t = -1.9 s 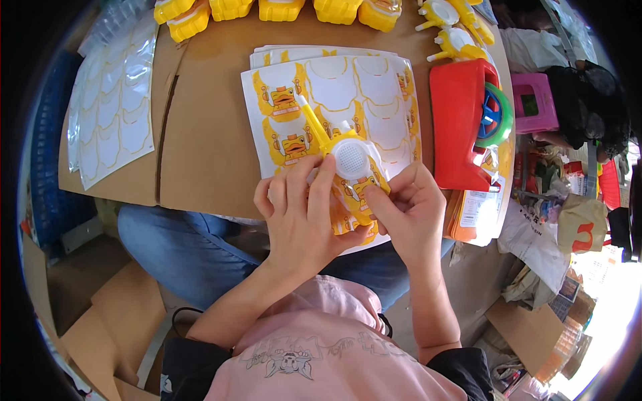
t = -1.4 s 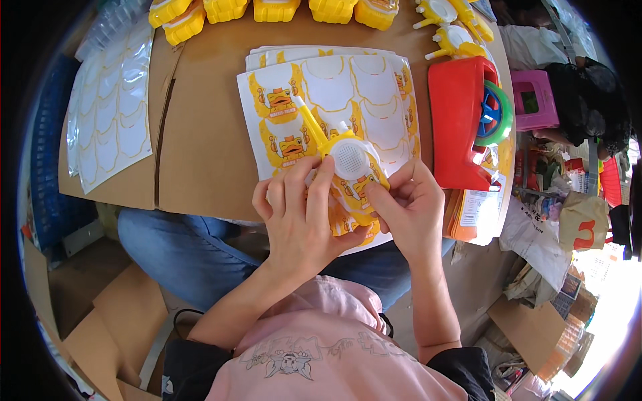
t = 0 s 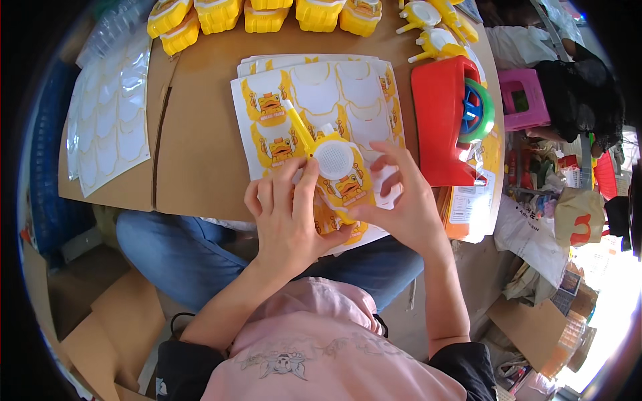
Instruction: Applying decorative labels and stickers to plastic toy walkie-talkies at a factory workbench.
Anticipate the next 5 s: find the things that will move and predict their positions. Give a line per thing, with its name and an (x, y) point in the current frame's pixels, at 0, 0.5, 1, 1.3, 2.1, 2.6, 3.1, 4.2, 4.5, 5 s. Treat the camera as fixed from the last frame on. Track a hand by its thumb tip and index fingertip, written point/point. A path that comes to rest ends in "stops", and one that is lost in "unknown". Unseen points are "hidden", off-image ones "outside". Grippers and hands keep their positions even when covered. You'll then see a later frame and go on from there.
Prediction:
yellow toy walkie-talkie: (339, 175) (340, 174) (340, 176) (339, 175) (340, 178) (338, 176) (346, 167) outside stops
sheet of yellow duck stickers: (319, 145) (319, 145) (319, 145) (319, 145) (319, 145) (319, 145) (319, 145) (319, 155) (334, 154) (330, 156)
left hand: (360, 227)/(313, 163) (356, 224)/(313, 162) (340, 227)/(317, 163) (342, 226)/(317, 163) (333, 224)/(317, 162) (339, 227)/(319, 164) (345, 222)/(319, 147) (315, 127)/(327, 83) (340, 107)/(344, 79) (415, 38)/(402, 36)
right hand: (346, 215)/(376, 153) (354, 174)/(353, 138) (357, 161)/(355, 147) (358, 154)/(355, 151) (356, 204)/(359, 148) (329, 176)/(353, 148) (359, 180)/(367, 135) (427, 106)/(447, 71) (478, 96)/(484, 76) (477, 89)/(476, 86)

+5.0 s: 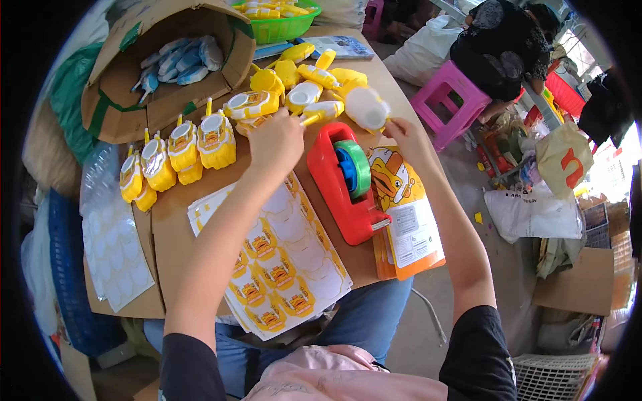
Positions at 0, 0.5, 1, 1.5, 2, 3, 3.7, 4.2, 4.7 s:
yellow toy walkie-talkie: (365, 107) (282, 148) (211, 282) (198, 286) stops
yellow toy walkie-talkie: (325, 110) (156, 248) (181, 282) (171, 284) (177, 284) (168, 287) stops
left hand: (299, 128)/(291, 131) (136, 158)/(144, 160) (171, 217)/(171, 225) (134, 228)/(147, 224) (132, 243)/(133, 233) (261, 224)/(265, 193) (274, 266)/(259, 200) (276, 264)/(260, 198) (279, 265)/(263, 197)
right hand: (382, 130)/(383, 126) (337, 110)/(325, 102) (198, 249)/(199, 249) (208, 245)/(191, 231) (299, 276)/(294, 236) (279, 218)/(272, 201) (281, 238)/(274, 228) (284, 235)/(280, 213) (288, 250)/(290, 221)

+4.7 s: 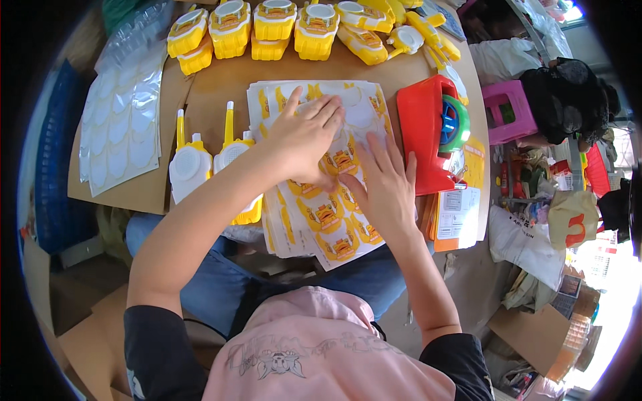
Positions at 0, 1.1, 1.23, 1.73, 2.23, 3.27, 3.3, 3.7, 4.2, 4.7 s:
yellow duck sticker: (341, 160) (326, 174) (271, 195) (248, 192) (253, 192) (258, 190) (258, 190) (261, 190) (259, 190) (265, 192)
sheet of yellow duck stickers: (334, 173) (325, 162) stops
left hand: (326, 187)/(339, 109) (237, 231)/(224, 149) (246, 236)/(218, 150) (258, 238)/(219, 157) (260, 230)/(223, 164) (261, 236)/(223, 177) (260, 236)/(223, 176) (258, 237)/(231, 166) stops
right hand: (348, 173)/(365, 145) (350, 181)/(354, 175) (297, 194)/(302, 188) (267, 187)/(274, 183) (273, 188)/(281, 184) (279, 184)/(287, 182) (279, 184)/(287, 182) (281, 182)/(290, 181) (279, 184)/(288, 182) (284, 183)/(291, 181)

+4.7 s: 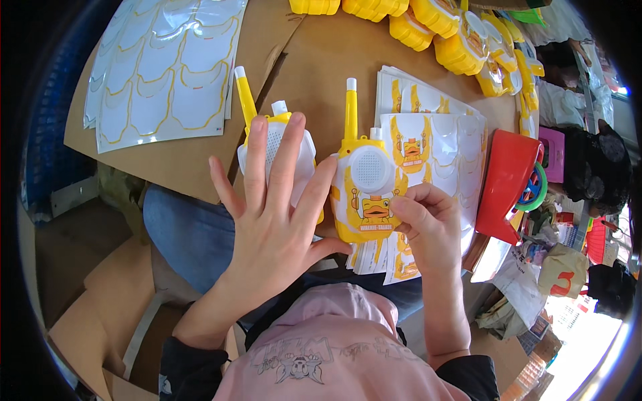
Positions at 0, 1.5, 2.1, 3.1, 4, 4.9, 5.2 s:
yellow toy walkie-talkie: (366, 186) (365, 187) (364, 187) (363, 177) (421, 216) stops
yellow duck sticker: (375, 211) (371, 208) (374, 212) (429, 224) (438, 231) (416, 226) (416, 226)
left hand: (344, 248)/(330, 166) (348, 249)/(329, 166) (344, 250)/(332, 162) (321, 217)/(334, 126) (382, 252)/(412, 178) (391, 257)/(394, 189) (391, 256)/(393, 205)
right hand: (393, 201)/(393, 197) (389, 201)/(391, 197) (395, 202)/(395, 198) (444, 225)/(446, 221) (457, 223)/(454, 219) (430, 218)/(430, 213) unknown

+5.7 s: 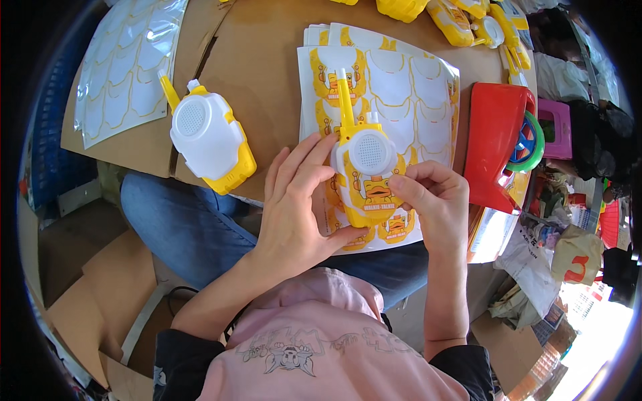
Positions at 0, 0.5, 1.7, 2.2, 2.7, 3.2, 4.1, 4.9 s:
left hand: (360, 228)/(331, 169) (360, 229)/(332, 171) (358, 231)/(347, 167) (353, 230)/(347, 168) (354, 230)/(346, 167) (358, 228)/(347, 168) (360, 230)/(356, 175) (362, 228)/(360, 180)

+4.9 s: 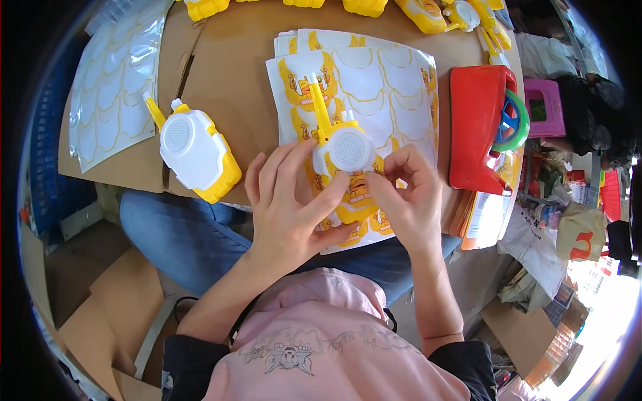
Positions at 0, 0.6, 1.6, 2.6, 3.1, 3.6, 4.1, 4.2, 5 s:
yellow toy walkie-talkie: (349, 169) (347, 168) (345, 166) (342, 166) (338, 163) (337, 160) stops
yellow duck sticker: (357, 188) (357, 191) (354, 188) (353, 184) (348, 180) (346, 180) (345, 171) stops
left hand: (351, 223)/(341, 177) (349, 223)/(351, 179) (346, 217)/(351, 174) (339, 222)/(348, 176) (336, 218)/(347, 173) (337, 211)/(344, 169) (337, 208)/(304, 153) (338, 208)/(302, 149) (341, 207)/(307, 143)
right hand: (367, 176)/(383, 174) (372, 173)/(379, 172) (366, 170)/(377, 159) (371, 148)/(373, 144) (362, 135)/(363, 141) (362, 162)/(367, 146) (329, 182)/(368, 132) (332, 181)/(366, 130) (355, 171)/(361, 115)

